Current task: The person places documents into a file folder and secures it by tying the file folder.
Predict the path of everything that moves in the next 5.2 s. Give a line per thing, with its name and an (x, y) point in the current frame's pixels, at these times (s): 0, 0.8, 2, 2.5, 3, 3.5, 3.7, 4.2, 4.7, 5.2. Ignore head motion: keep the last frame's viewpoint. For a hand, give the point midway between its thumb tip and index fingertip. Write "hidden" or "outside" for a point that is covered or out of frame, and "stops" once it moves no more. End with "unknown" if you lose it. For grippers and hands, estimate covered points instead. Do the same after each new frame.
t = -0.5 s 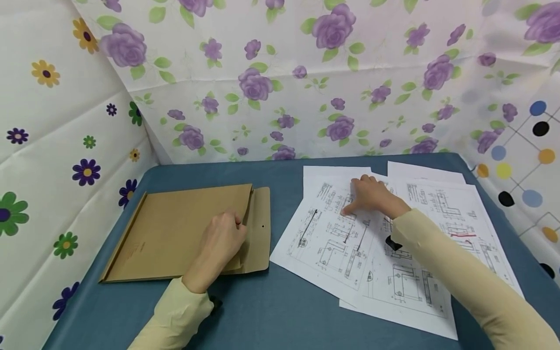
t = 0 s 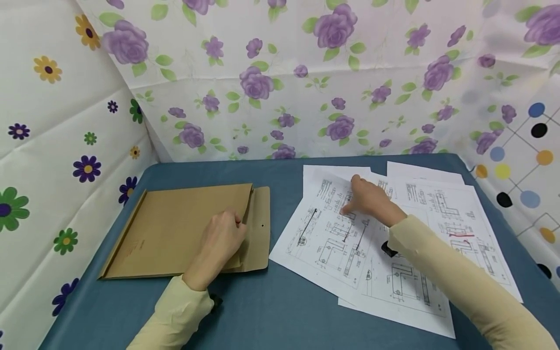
white technical drawing sheet with thin red marks and a black bar: (331, 233) (344, 232) (351, 178) (346, 192) (328, 213) (315, 215) (312, 213) (308, 214) (300, 215) (279, 228)
right hand: (342, 198) (363, 194) (389, 172) (379, 189) (363, 202) (352, 203) (349, 203) (345, 204) (337, 207) (321, 216)

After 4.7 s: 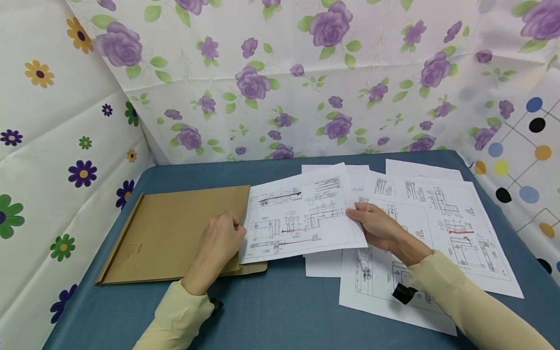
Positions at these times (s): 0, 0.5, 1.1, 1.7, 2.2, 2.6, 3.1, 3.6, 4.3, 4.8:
white technical drawing sheet with thin red marks and a black bar: (299, 215) (278, 228) (265, 229) (249, 231) (247, 231) (248, 230) (248, 230) (249, 230) (246, 226) (244, 224)
right hand: (336, 207) (320, 216) (306, 223) (296, 229) (285, 229) (275, 228) (265, 231) (254, 233) (246, 235) (241, 233)

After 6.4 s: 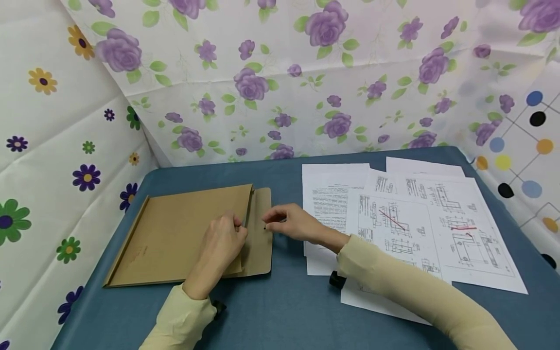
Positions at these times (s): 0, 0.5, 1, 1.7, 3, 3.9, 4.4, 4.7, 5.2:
right hand: (262, 222) (274, 213) (298, 204) (343, 198) (392, 198) (389, 203) (394, 199) (401, 198) (407, 201)

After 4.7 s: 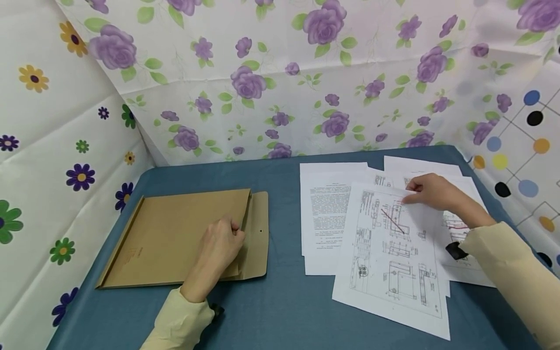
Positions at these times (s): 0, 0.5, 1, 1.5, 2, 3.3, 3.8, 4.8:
white technical drawing sheet with a diagonal red line: (394, 251) (396, 256) (397, 255) (394, 250) (380, 226) (348, 203) (332, 209) (302, 222)
right hand: (398, 198) (405, 200) (411, 196) (414, 192) (414, 185) (392, 190) (374, 204) (343, 215)

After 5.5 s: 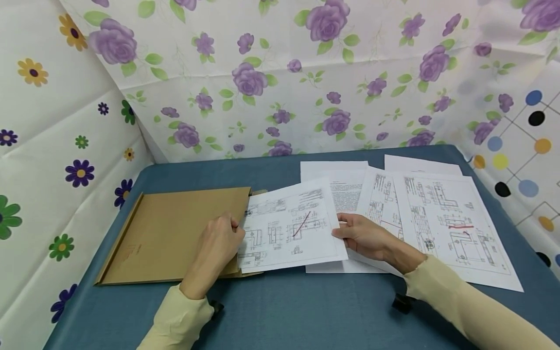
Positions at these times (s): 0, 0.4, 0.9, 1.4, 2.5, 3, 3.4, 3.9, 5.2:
white technical drawing sheet with a diagonal red line: (283, 229) (267, 234) (247, 233) (246, 233) (246, 232) (246, 232) (246, 231) (243, 230) hidden
right hand: (323, 223) (315, 238) (299, 239) (286, 235) (265, 234) (254, 236) (247, 237) (242, 234) (243, 238)

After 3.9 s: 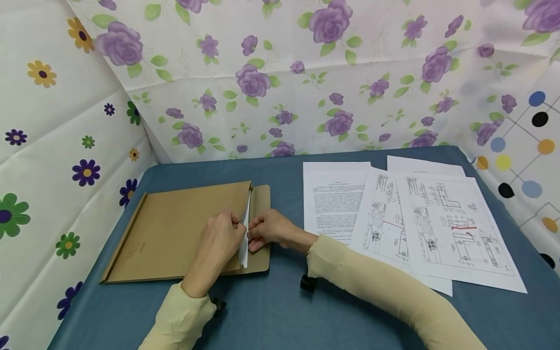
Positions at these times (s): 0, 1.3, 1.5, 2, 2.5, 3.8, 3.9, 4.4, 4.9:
right hand: (245, 234) (246, 238) (251, 233) (261, 225) (281, 218) (376, 192) (384, 190) (416, 179) (427, 171)

